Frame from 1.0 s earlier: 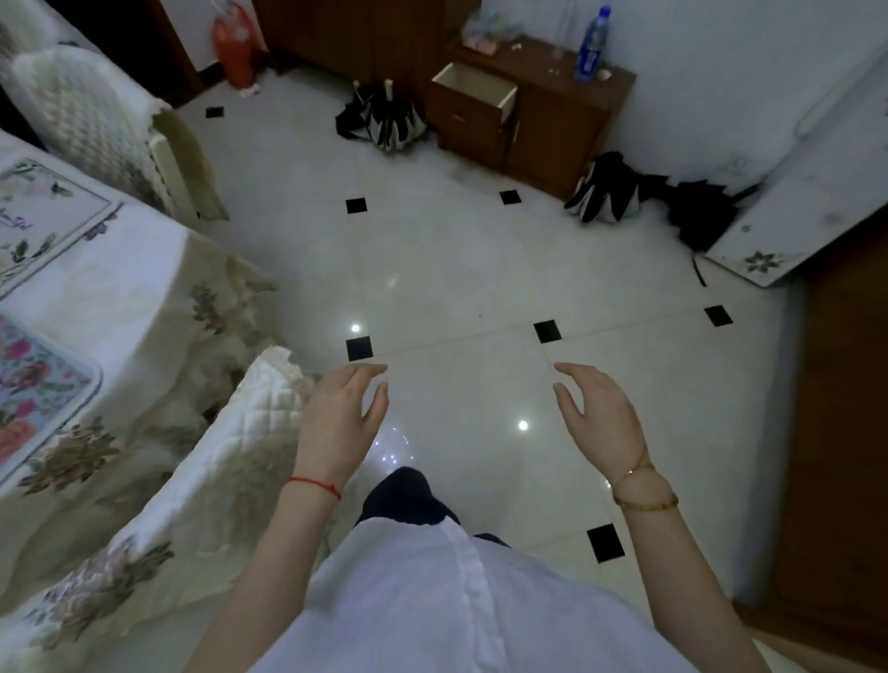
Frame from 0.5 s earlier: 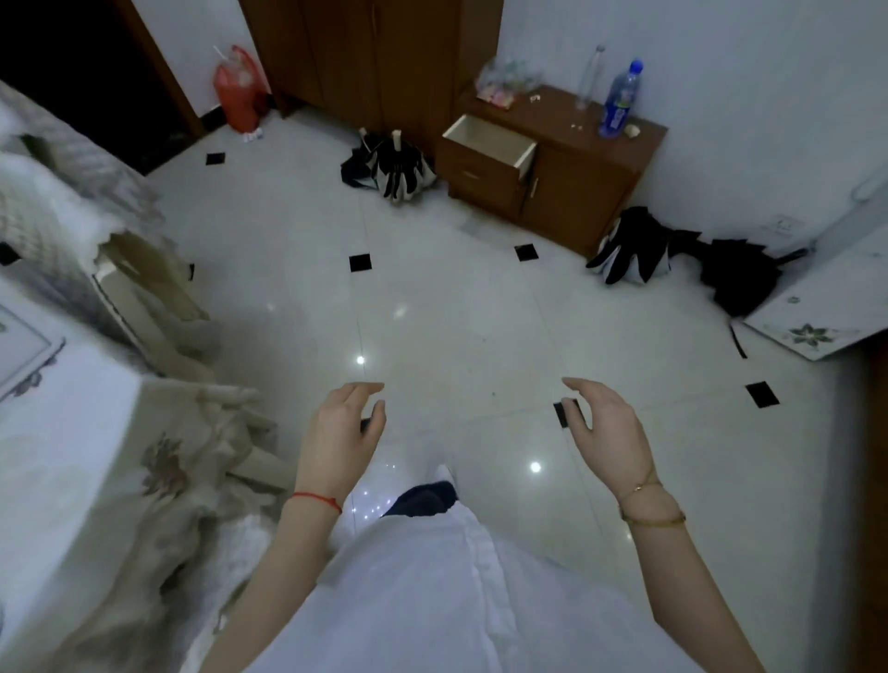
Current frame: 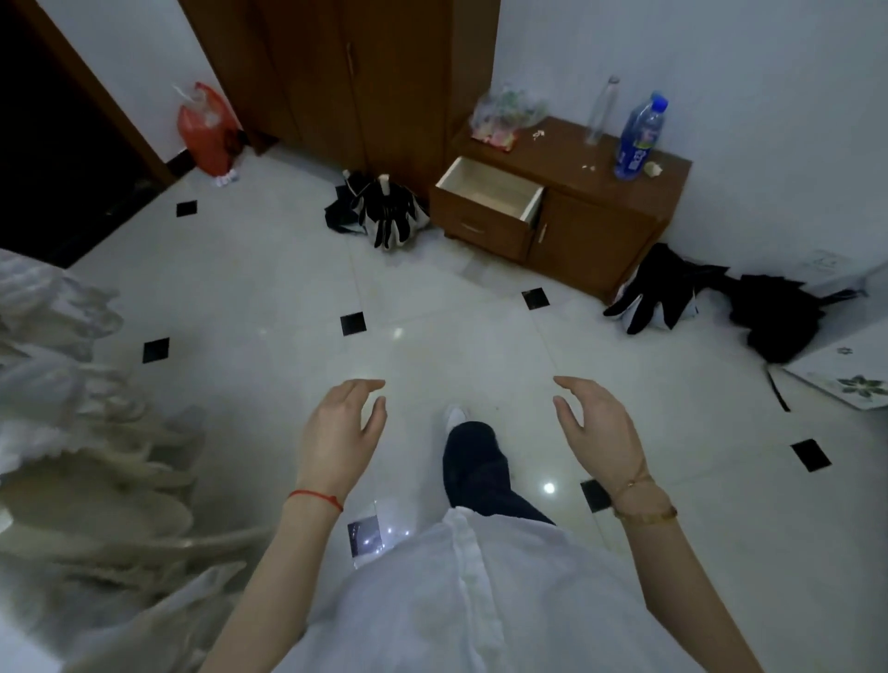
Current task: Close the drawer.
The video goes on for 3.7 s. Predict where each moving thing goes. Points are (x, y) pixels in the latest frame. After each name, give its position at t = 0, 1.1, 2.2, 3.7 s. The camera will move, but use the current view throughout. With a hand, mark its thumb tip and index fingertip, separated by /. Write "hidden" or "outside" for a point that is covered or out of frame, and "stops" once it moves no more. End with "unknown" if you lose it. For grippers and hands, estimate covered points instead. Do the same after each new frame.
left hand: (376, 401)/(378, 386) (389, 59)/(393, 57) (451, 186)/(453, 180) (471, 202)/(468, 205)
right hand: (561, 403)/(560, 384) (484, 96)/(487, 96) (493, 204)/(498, 204) (494, 209)/(495, 215)

